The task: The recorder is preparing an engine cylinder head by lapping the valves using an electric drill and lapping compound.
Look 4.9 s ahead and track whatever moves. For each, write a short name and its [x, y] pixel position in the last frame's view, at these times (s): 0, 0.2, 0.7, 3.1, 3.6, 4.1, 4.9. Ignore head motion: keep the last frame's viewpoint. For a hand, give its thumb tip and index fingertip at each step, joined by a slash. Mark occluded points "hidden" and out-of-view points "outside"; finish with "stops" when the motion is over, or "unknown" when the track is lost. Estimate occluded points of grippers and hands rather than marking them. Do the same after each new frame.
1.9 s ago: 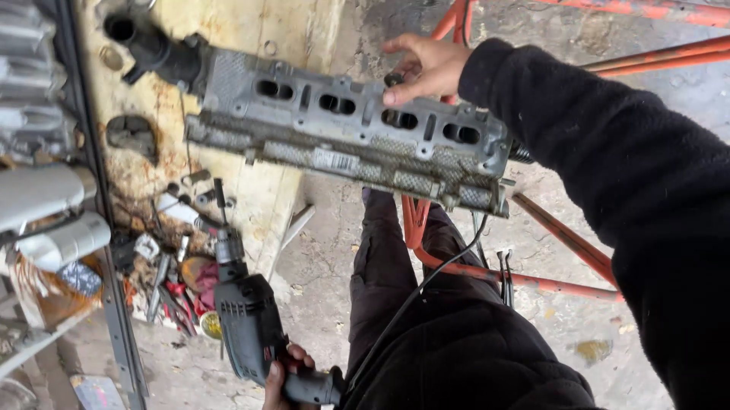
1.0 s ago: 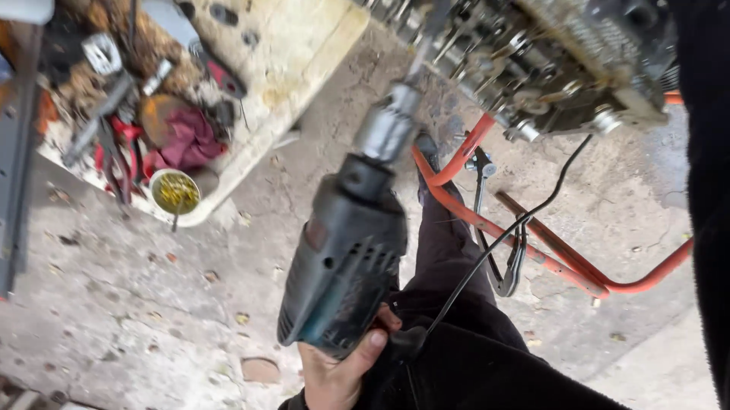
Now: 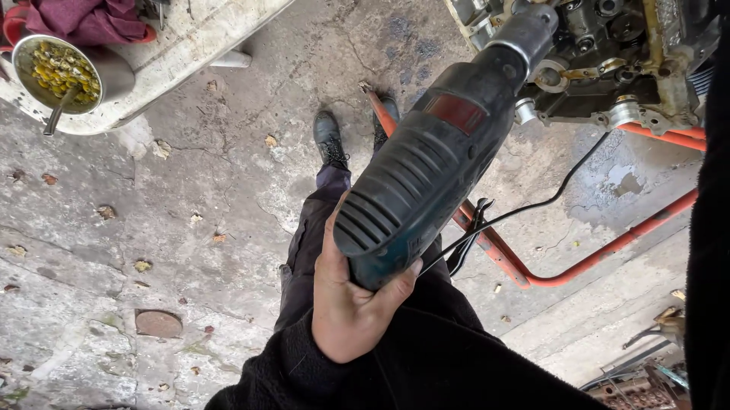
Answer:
corded electric drill: [433, 159] [436, 152] [438, 147] [445, 148] [368, 152] [373, 155] [378, 156]
left hand: [415, 265]/[360, 192] [418, 260]/[363, 183] [420, 259]/[363, 179] [461, 247]/[401, 168] [382, 251]/[317, 195] [386, 252]/[322, 200] [390, 254]/[325, 203]
right hand: [448, 0]/outside [448, 9]/[450, 6] [444, 13]/[446, 9] outside outside outside outside

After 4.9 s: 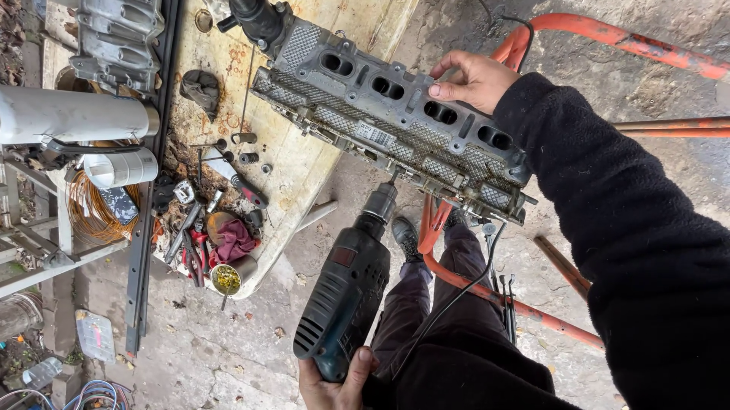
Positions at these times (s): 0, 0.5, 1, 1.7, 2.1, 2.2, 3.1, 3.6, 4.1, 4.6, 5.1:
left hand: [362, 350]/[321, 323] [364, 349]/[325, 324] [368, 349]/[328, 322] [367, 347]/[331, 321] [368, 349]/[332, 322] [368, 349]/[333, 322] [370, 344]/[336, 318] stops

